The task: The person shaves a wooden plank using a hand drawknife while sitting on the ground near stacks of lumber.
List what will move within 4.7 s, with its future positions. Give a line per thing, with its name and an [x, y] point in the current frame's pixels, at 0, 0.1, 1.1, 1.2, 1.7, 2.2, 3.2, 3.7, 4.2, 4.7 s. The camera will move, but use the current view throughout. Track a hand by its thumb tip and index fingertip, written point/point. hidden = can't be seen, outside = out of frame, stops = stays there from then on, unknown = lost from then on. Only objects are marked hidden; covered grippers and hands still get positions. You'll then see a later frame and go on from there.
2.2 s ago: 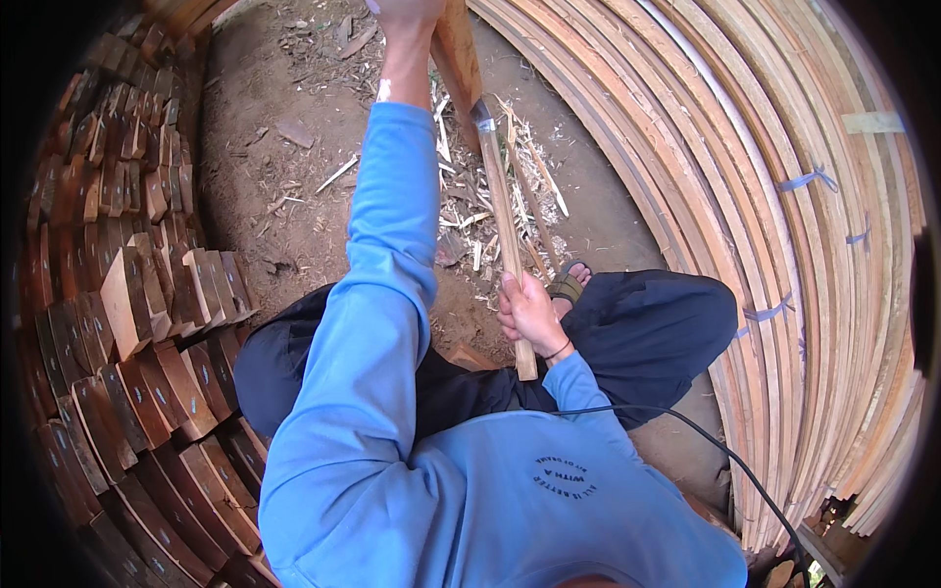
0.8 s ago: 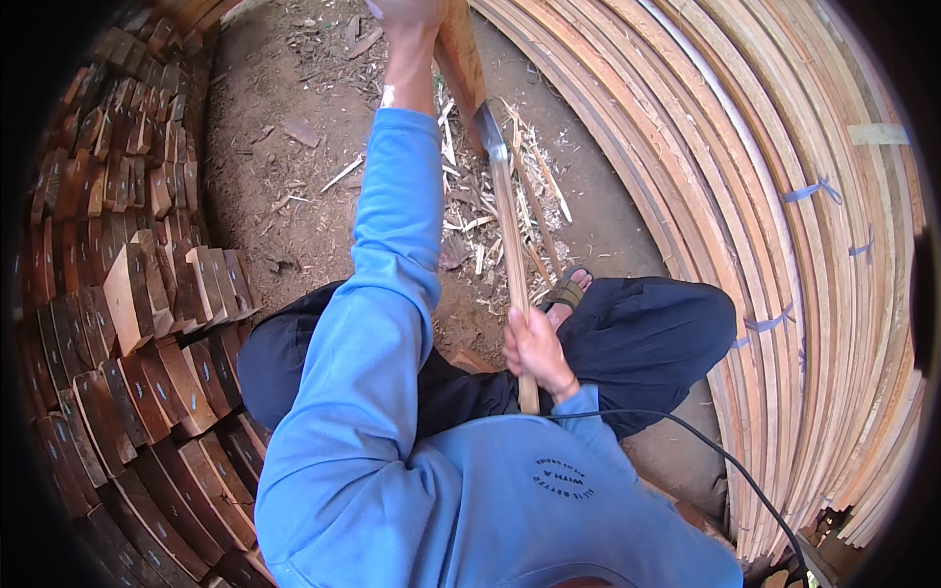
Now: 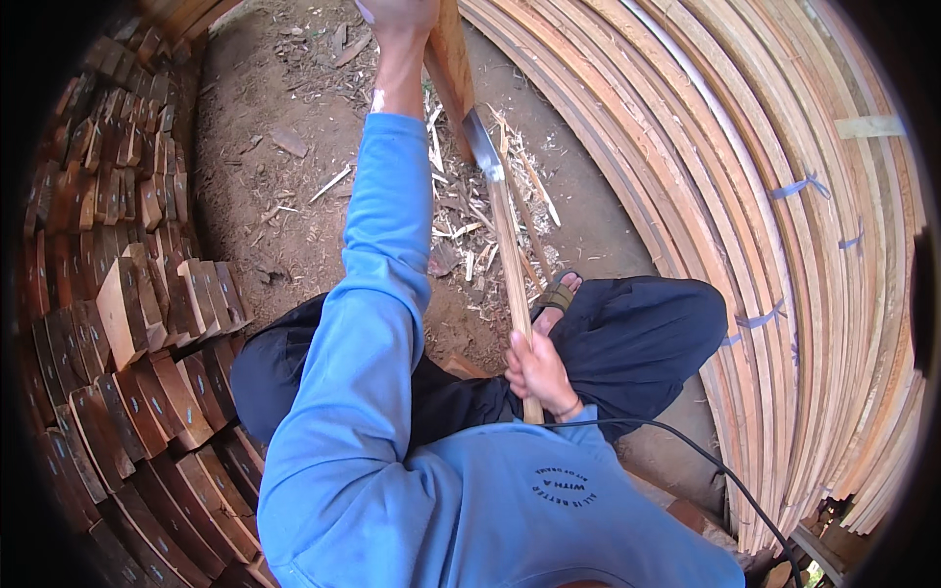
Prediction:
tapered wooden plank: [447, 59] [462, 56] [478, 56] [467, 53] [485, 50] [456, 55] [458, 53] [457, 56] [462, 53] [467, 54]
long wooden-handled shaving knife: [510, 262] [505, 246] [509, 246] [508, 249] [518, 253] [514, 256] [510, 256] [513, 253] [508, 239] [518, 257]
right hand: [511, 333]/[515, 350] [504, 303]/[509, 322] [508, 288]/[509, 307] [509, 294]/[511, 313] [520, 302]/[522, 324] [513, 302]/[515, 321] [507, 312]/[511, 329] [513, 302]/[516, 318] [511, 292]/[511, 312] [522, 300]/[521, 324]

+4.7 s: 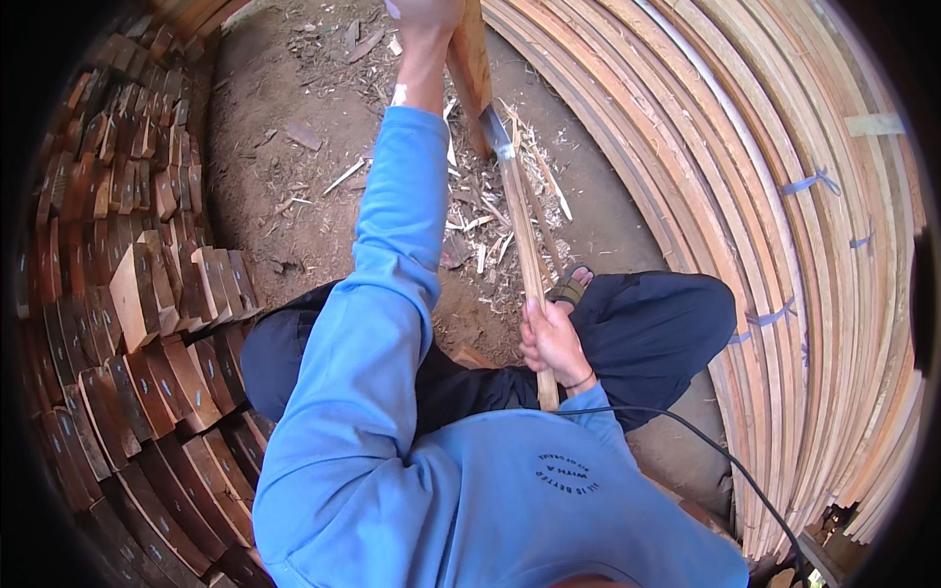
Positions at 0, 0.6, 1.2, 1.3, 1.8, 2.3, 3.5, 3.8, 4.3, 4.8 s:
tapered wooden plank: [469, 51] [453, 57] [460, 50] [464, 47] [473, 52] [457, 57] [456, 54] [451, 54] [461, 58] [439, 53]
long wooden-handled shaving knife: [525, 250] [520, 249] [516, 245] [516, 240] [516, 241] [531, 247] [509, 236] [515, 244] [505, 236] [511, 250]
right hand: [529, 293]/[528, 317] [521, 297]/[522, 319] [517, 291]/[516, 313] [514, 277]/[515, 298] [517, 285]/[518, 305] [538, 293]/[539, 315] [504, 268]/[506, 291] [512, 286]/[515, 309] [503, 274]/[505, 298] [511, 303]/[513, 326]

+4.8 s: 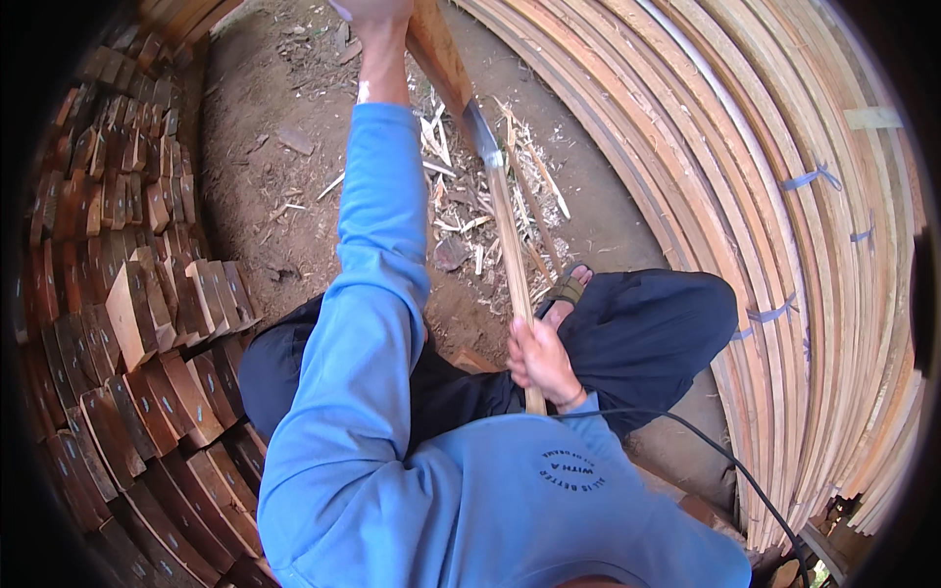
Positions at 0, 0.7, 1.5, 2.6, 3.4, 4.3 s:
tapered wooden plank: [435, 51] [428, 36] outside [595, 55] [602, 3] outside
long wooden-handled shaving knife: [512, 253] [514, 256] [529, 235] [558, 275] stops
right hand: [511, 306]/[514, 329] [514, 329]/[519, 350] [516, 264]/[516, 282] [607, 1]/outside outside [519, 7]/outside

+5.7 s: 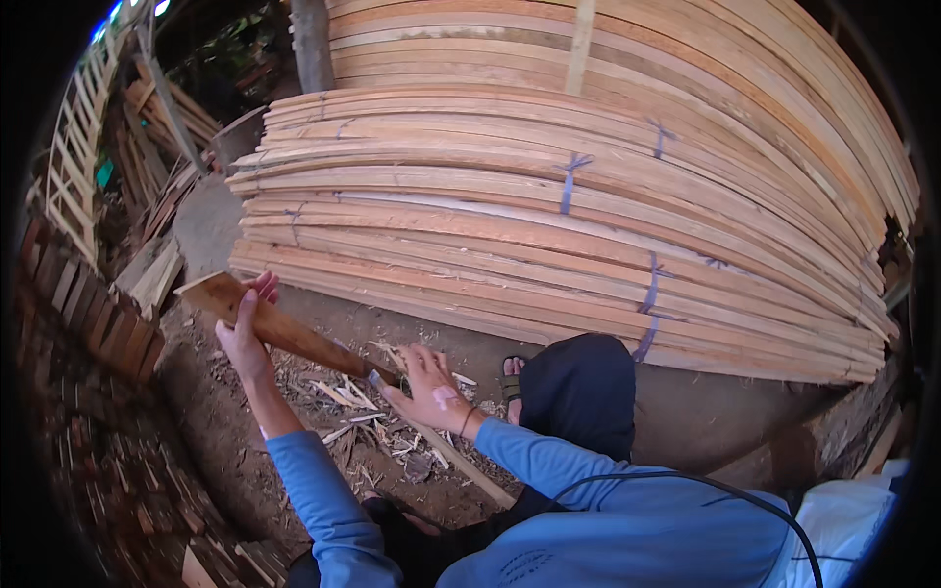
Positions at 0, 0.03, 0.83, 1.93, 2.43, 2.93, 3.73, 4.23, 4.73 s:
tapered wooden plank: [282, 332] [278, 328] [267, 337] [260, 340] [262, 348] [257, 351] [275, 339] [269, 353] [272, 351]
long wooden-handled shaving knife: [441, 444] [441, 444] [410, 434] [417, 442] [413, 444] [415, 444] [418, 440] [407, 444] [401, 429]
left hand: [249, 290]/[253, 280] [246, 290]/[250, 283] [261, 309]/[266, 310] [233, 306]/[239, 306] [229, 317]/[233, 315] [224, 314]/[228, 314] [241, 305]/[247, 303] [234, 316]/[237, 311] [251, 319]/[254, 310]
right hand: [389, 391]/[403, 344] [406, 401]/[424, 357] [459, 448]/[461, 459] [470, 470]/[476, 477] [454, 471]/[460, 477] [460, 478]/[466, 483] [454, 458]/[461, 469] [443, 459]/[453, 468] [434, 442]/[444, 449]

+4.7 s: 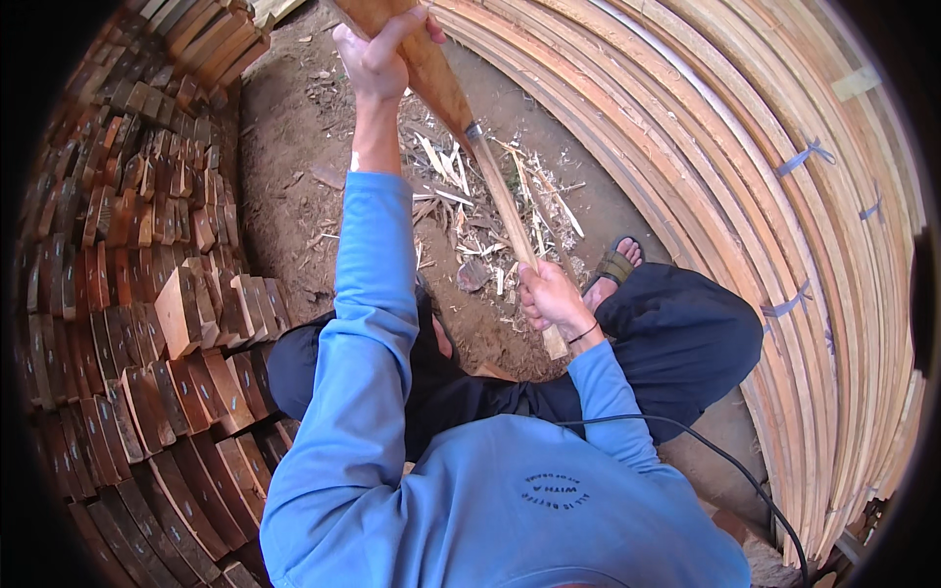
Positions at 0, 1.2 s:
tapered wooden plank: [422, 62] [450, 65]
left hand: [419, 13]/[426, 8] outside
right hand: [521, 265]/[525, 278] [525, 294]/[525, 309]

